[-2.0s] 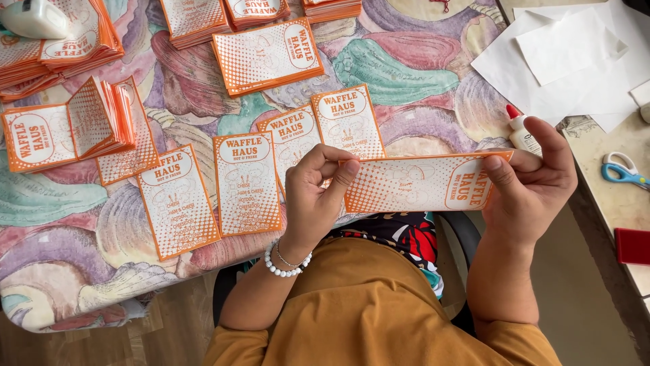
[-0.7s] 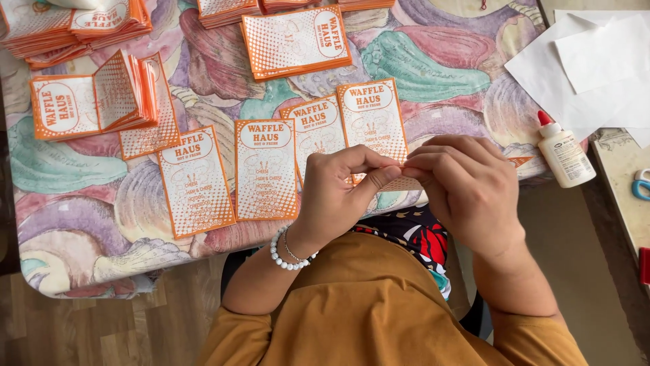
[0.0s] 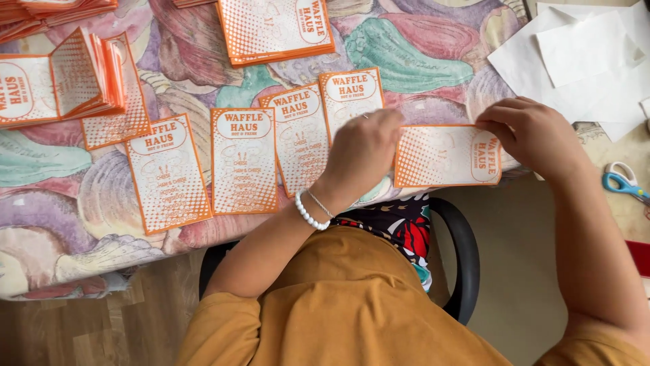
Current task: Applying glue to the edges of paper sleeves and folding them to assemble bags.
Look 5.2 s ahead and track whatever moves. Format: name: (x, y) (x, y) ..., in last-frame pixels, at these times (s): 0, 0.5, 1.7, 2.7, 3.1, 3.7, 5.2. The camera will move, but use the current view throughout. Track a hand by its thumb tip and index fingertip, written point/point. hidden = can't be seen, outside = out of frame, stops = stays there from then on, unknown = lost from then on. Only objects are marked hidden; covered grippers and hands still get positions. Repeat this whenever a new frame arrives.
orange and white paper sleeve: (448, 156) (439, 150) (447, 146) (469, 101) stops
orange and white paper sleeve: (353, 107) (353, 107) (353, 107) (353, 112) (351, 117) (351, 117) (402, 105)
left hand: (397, 135)/(401, 129) (430, 188)/(416, 144) (435, 183)/(419, 144) (373, 162)/(376, 162) (377, 165)/(391, 152) (375, 163)/(389, 140) (349, 183)/(363, 163)
right hand: (493, 124)/(480, 126) (448, 151)/(455, 103) (497, 178)/(509, 170) (441, 163)/(461, 131) (452, 162)/(476, 130) (468, 161)/(516, 131) (475, 132)/(504, 87)

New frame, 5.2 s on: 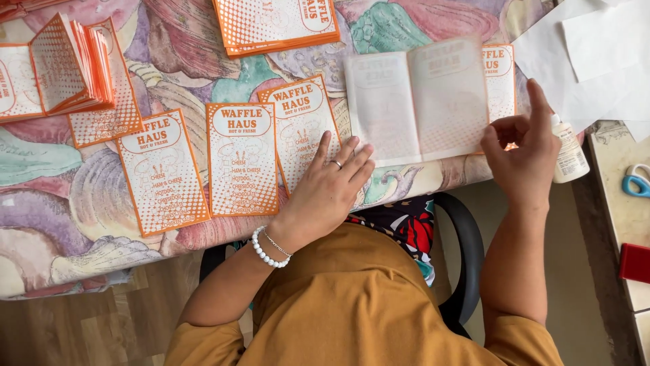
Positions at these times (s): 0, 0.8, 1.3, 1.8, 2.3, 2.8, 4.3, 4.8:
white glue bottle with red cap: (567, 150) (567, 150) outside (618, 189) (442, 175) (436, 176) (458, 174) (483, 169)
left hand: (356, 185)/(372, 164) (354, 202)/(369, 178) (357, 200)/(370, 178) (352, 196)/(364, 179) stops
right hand: (494, 132)/(530, 84) (540, 186)/(576, 142) outside (624, 189)/outside (426, 172)/(456, 163) (418, 174)/(453, 166) (449, 167)/(484, 166) (475, 165)/(520, 172)

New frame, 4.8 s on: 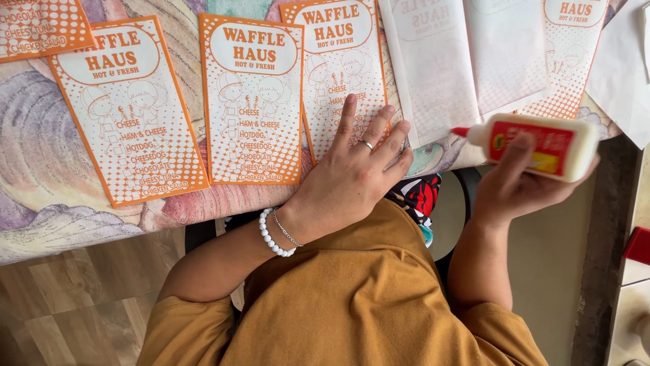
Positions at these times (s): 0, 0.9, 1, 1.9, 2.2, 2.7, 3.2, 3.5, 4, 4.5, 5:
orange and white paper sleeve: (469, 49) (467, 50) (468, 50) (472, 50) (472, 50) (454, 57) (499, 60) (491, 51) (470, 15) (446, 9) (434, 9)
white glue bottle with red cap: (534, 145) (559, 141) (567, 141) (634, 163) (596, 151) (621, 183) (649, 201) outside (585, 158) (496, 126) (533, 124)
left hand: (389, 168)/(406, 152) (389, 168)/(404, 150) (390, 167)/(404, 150) (397, 166)/(432, 144) (461, 72)/(508, 5) (460, 27)/outside outside (438, 1)/outside (409, 27)/outside (414, 109)/(413, 82) (409, 123)/(405, 87)
right hand: (528, 140)/(591, 157) (559, 135)/(611, 143) (568, 132)/(615, 140) outside/(627, 173) (609, 147)/(602, 150) (641, 181)/(625, 175) outside outside/(648, 180) (573, 146)/(595, 148) (474, 116)/(514, 107) (521, 114)/(571, 110)

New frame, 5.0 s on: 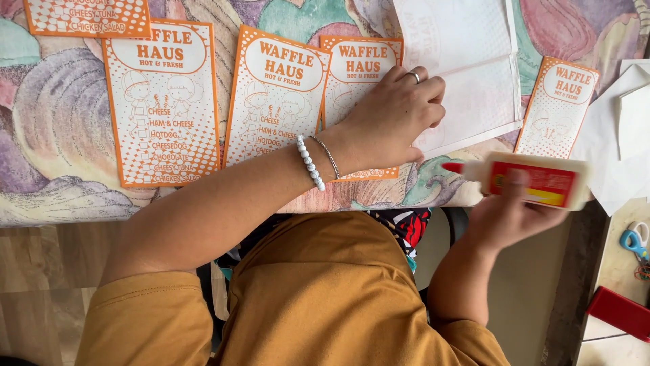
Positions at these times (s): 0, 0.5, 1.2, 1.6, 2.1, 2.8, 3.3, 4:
white glue bottle with red cap: (529, 181) (507, 170) (499, 174) (508, 173) (524, 170) (576, 155) (583, 148) (584, 152)
left hand: (421, 160)/(423, 128) (416, 153)/(422, 130) (412, 144)/(422, 131) (410, 145)/(421, 130) stops
right hand: (520, 170)/(563, 175) (495, 161)/(522, 160) (486, 167)/(554, 179) (496, 165)/(562, 181) (516, 159)/(575, 172) (573, 142)/(615, 154) (582, 136)/(612, 145) (580, 141)/(628, 156)

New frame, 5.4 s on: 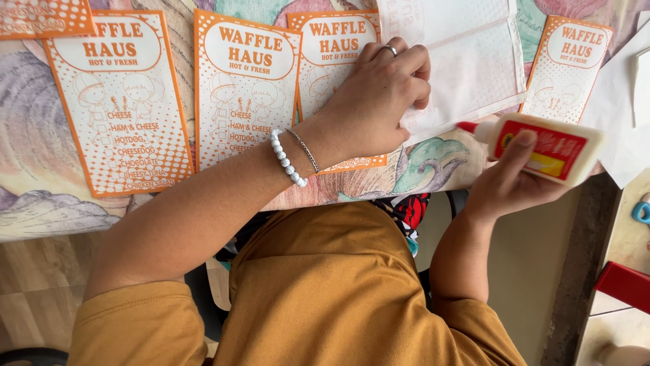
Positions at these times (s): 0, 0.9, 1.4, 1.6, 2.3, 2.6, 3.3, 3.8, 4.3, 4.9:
orange and white paper sleeve: (454, 43) outside (448, 58) (441, 57) (492, 113) (462, 103) (504, 224) (492, 259) (477, 266) (459, 268)
white glue bottle with red cap: (540, 147) (539, 148) (580, 182) (549, 181) (508, 172) (504, 170) (560, 200) stops
right hand: (531, 136)/(591, 152) (555, 143)/(552, 144) (603, 188)/(583, 175) (562, 182)/(576, 176) (532, 186)/(586, 171) (521, 182)/(582, 170) (539, 211)/outside (530, 234)/outside (520, 235)/(641, 201) (497, 229)/(595, 193)

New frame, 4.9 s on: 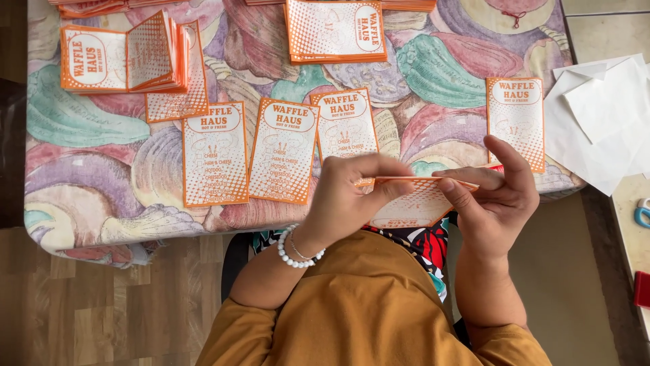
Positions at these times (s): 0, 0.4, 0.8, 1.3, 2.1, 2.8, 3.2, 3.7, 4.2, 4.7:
orange and white paper sleeve: (416, 200) (410, 199) (389, 186) (404, 189) (429, 191) (417, 182) (420, 183) (419, 182) (419, 184) (393, 174)
left hand: (411, 187)/(406, 164) (407, 180)/(405, 181) (358, 162)/(354, 162) (393, 179)/(391, 146) (371, 170)/(370, 167) (376, 172)/(381, 170) (369, 167)/(372, 166) (359, 162)/(362, 163) (359, 164)/(365, 164) (377, 165)/(379, 163)
right hand: (444, 180)/(491, 140) (426, 184)/(490, 122) (497, 166)/(565, 106) (434, 196)/(448, 131) (489, 179)/(544, 145) (428, 159)/(429, 165) (583, 153)/(555, 173) (481, 159)/(537, 130) (492, 160)/(553, 132) (402, 172)/(413, 148)

